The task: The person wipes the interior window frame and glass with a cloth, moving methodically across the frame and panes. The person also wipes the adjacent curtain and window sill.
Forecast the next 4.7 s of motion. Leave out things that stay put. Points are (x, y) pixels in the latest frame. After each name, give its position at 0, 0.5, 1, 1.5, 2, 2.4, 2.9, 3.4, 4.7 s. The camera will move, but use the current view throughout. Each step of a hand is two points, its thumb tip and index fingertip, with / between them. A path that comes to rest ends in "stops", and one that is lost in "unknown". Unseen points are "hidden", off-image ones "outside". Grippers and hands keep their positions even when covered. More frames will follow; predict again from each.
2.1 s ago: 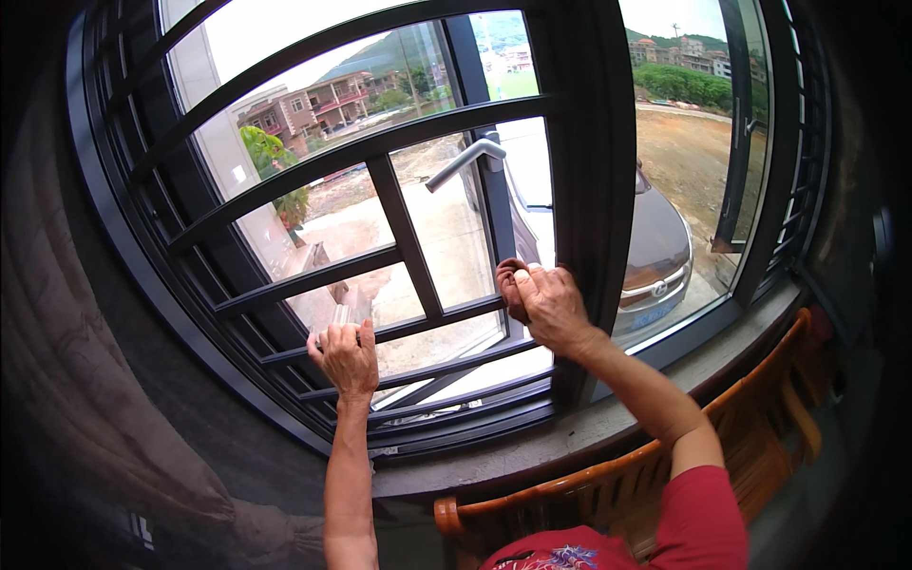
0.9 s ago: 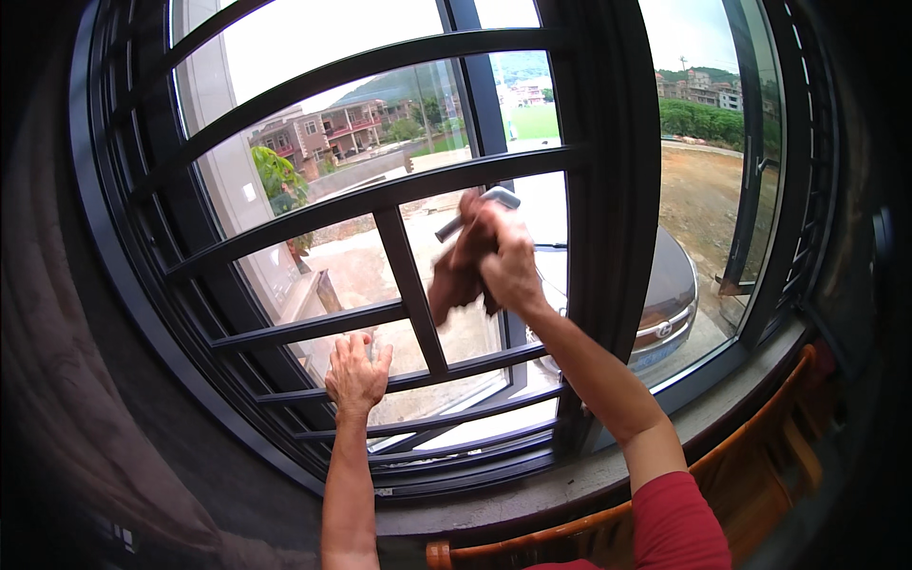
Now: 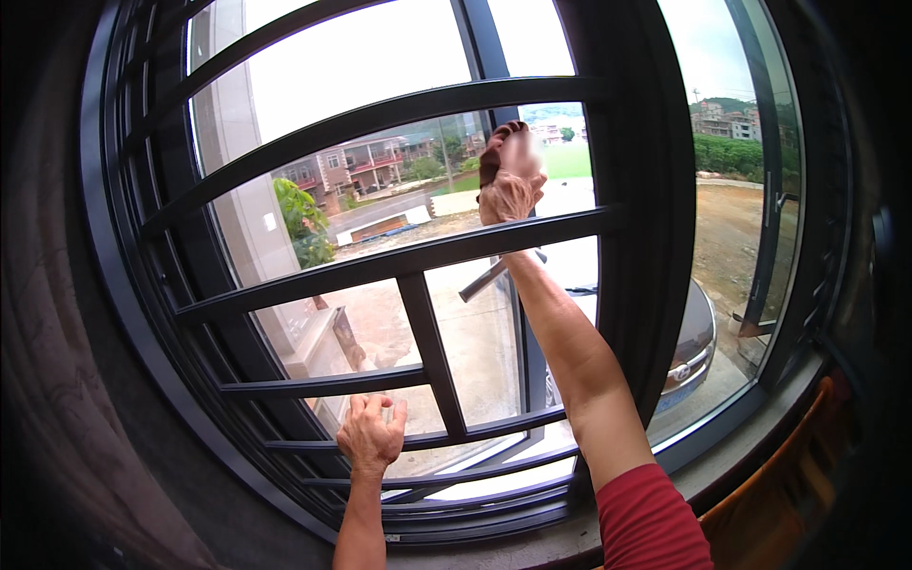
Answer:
brown cleaning cloth: (497, 160) (409, 165) (333, 219) (368, 169) (439, 178) (311, 328) (286, 302) (399, 412) (513, 312)
left hand: (400, 408)/(387, 408) (396, 406)/(384, 407) (393, 407)/(382, 407) (391, 409)/(383, 410) (394, 404)/(380, 401) (396, 403)/(369, 387) (387, 402)/(361, 405) (403, 397)/(344, 380) (393, 394)/(383, 400)
right hand: (488, 175)/(515, 140) (421, 193)/(405, 158) (351, 238)/(328, 219) (367, 186)/(354, 162) (432, 204)/(443, 150) (329, 331)/(290, 320) (296, 319)/(270, 276) (427, 419)/(410, 424) (529, 301)/(521, 278)

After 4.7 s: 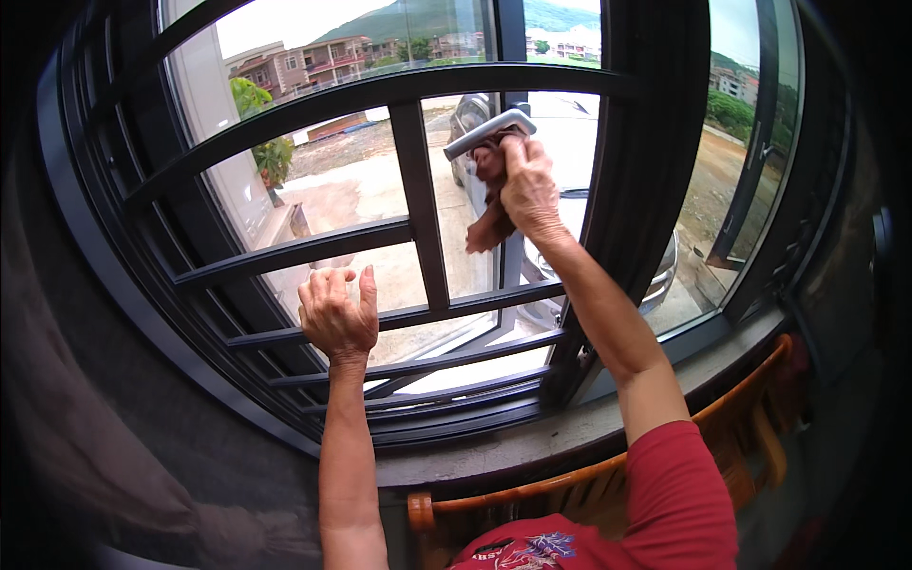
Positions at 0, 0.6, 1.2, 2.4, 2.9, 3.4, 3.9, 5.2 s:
brown cleaning cloth: (493, 185) (455, 306) (534, 342) (485, 259) (385, 331) (338, 302) (313, 309) (475, 308)
left hand: (362, 270)/(350, 280) (360, 270)/(350, 288) (363, 273)/(354, 294) (348, 286)/(337, 289) (382, 404)/(360, 395) (401, 407)/(367, 391) (394, 409)/(366, 396) (403, 408)/(374, 395)
right hand: (510, 176)/(503, 151) (448, 289)/(455, 274) (547, 343)/(547, 321) (468, 269)/(493, 255) (396, 330)/(385, 318) (338, 326)/(325, 309) (323, 328)/(305, 313) (469, 317)/(490, 298)

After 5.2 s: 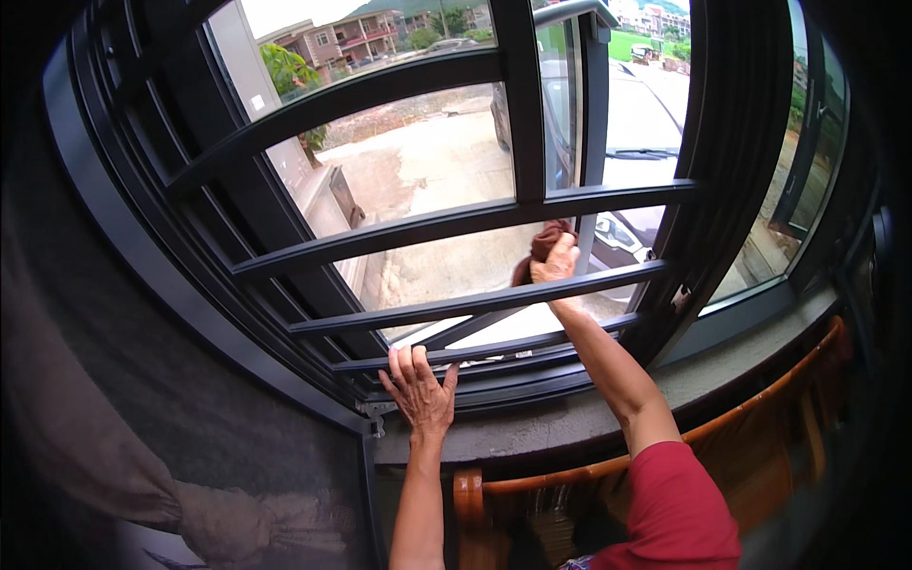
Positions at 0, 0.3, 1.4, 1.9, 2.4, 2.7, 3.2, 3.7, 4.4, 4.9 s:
brown cleaning cloth: (543, 249) (457, 294) (509, 268) (367, 315) (302, 332) (309, 338) (496, 306) (460, 311) (524, 305) (554, 306)
left hand: (456, 367)/(422, 350) (455, 367)/(417, 351) (459, 369)/(419, 348) (448, 376)/(415, 345) (450, 373)/(419, 344) (452, 376)/(424, 345) (448, 388)/(415, 348) (414, 333)/(395, 298) (422, 334)/(401, 302) (428, 338)/(405, 302)
right hand: (536, 260)/(561, 237) (454, 308)/(473, 288) (496, 280)/(516, 264) (380, 338)/(378, 312) (331, 337)/(323, 315) (331, 332)/(328, 318) (520, 314)/(509, 280) (491, 318)/(479, 296) (546, 305)/(522, 282) (573, 304)/(559, 279)

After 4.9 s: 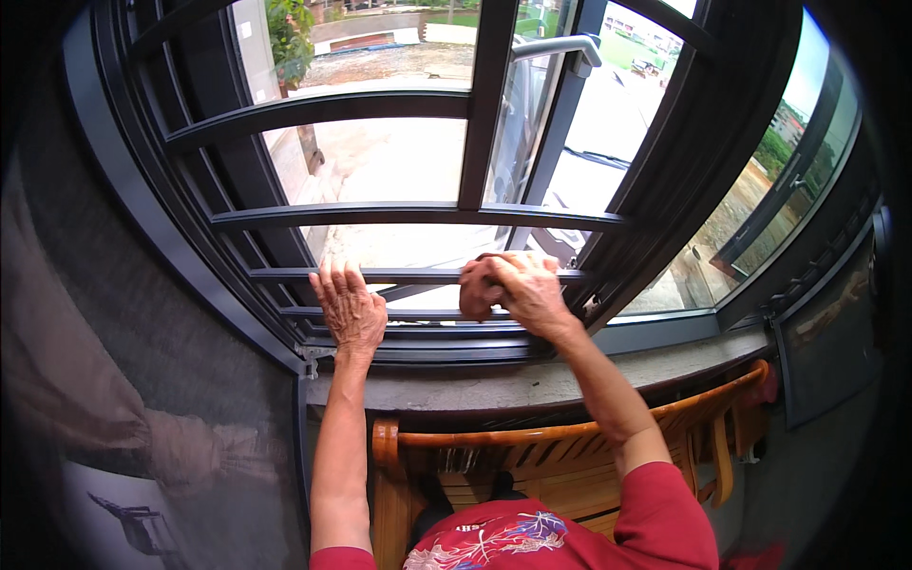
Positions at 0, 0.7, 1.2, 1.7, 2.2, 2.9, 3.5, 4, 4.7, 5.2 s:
brown cleaning cloth: (480, 288) (486, 252) (493, 241) (580, 249) (507, 324) (469, 363) (451, 226) (424, 219) (362, 237) (331, 240)
left hand: (369, 295)/(354, 262) (369, 295)/(353, 260) (370, 295)/(353, 261) (370, 295)/(355, 262) (374, 296)/(353, 261) (396, 350)/(394, 340) (468, 222)/(449, 190) (449, 223)/(434, 192) (345, 206)/(321, 218) (305, 210)/(272, 220)
right hand: (497, 289)/(488, 266) (495, 219)/(508, 181) (506, 223)/(507, 197) (591, 219)/(600, 210) (517, 319)/(519, 306) (520, 329)/(502, 311) (514, 272)/(506, 242) (509, 238)/(517, 200) (508, 228)/(519, 197) (514, 228)/(521, 198)

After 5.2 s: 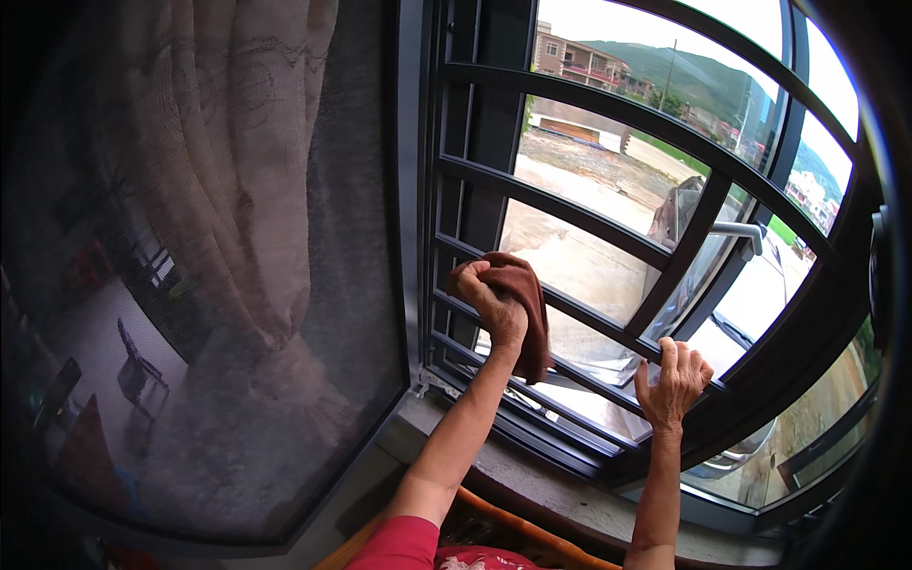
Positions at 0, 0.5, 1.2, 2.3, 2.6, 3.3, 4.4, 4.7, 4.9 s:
brown cleaning cloth: (516, 304) (471, 268) (469, 326) (471, 323) (492, 374) (466, 361) (482, 375) (553, 417) (579, 430)
left hand: (508, 270)/(480, 263) (429, 249)/(434, 235) (432, 314)/(437, 306) (431, 311)/(444, 301) (454, 344)/(457, 341) (443, 347)/(441, 349) (452, 359)/(469, 353) (546, 401)/(535, 402) (563, 420)/(568, 418)

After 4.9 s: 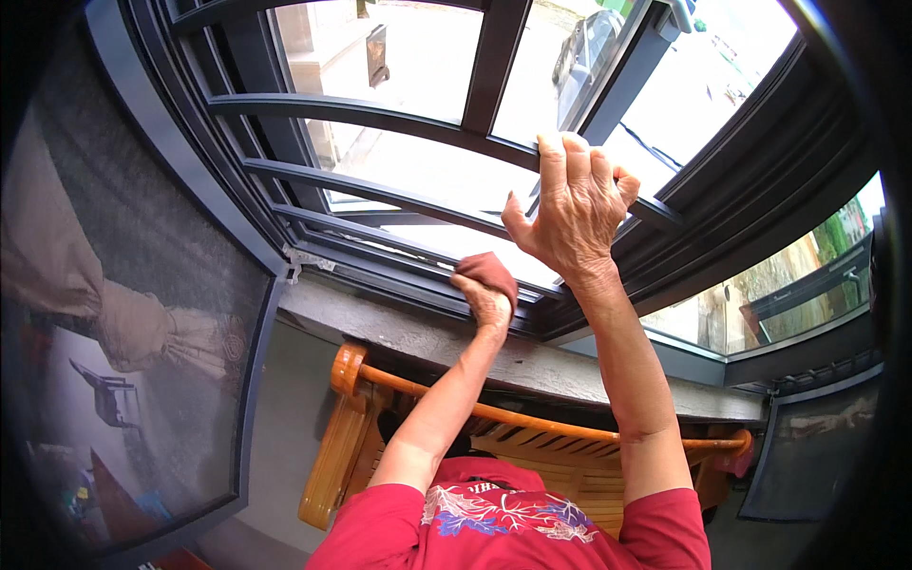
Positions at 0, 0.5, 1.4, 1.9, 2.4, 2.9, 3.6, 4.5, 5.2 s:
brown cleaning cloth: (489, 276) (524, 323) (458, 294) (499, 310) (447, 304) (376, 271) (390, 274) (335, 255) (337, 258)
left hand: (465, 268)/(474, 263) (517, 306)/(508, 292) (495, 263)/(494, 262) (510, 280)/(506, 274) (443, 252)/(445, 250) (339, 225)/(331, 228) (376, 271)/(370, 253) (328, 253)/(316, 257) (319, 244)/(293, 241)
right hand: (520, 194)/(542, 136) (528, 197)/(546, 137) (525, 194)/(543, 134) (530, 197)/(548, 136) (538, 190)/(553, 139) (541, 187)/(559, 142) (548, 188)/(562, 138) stops

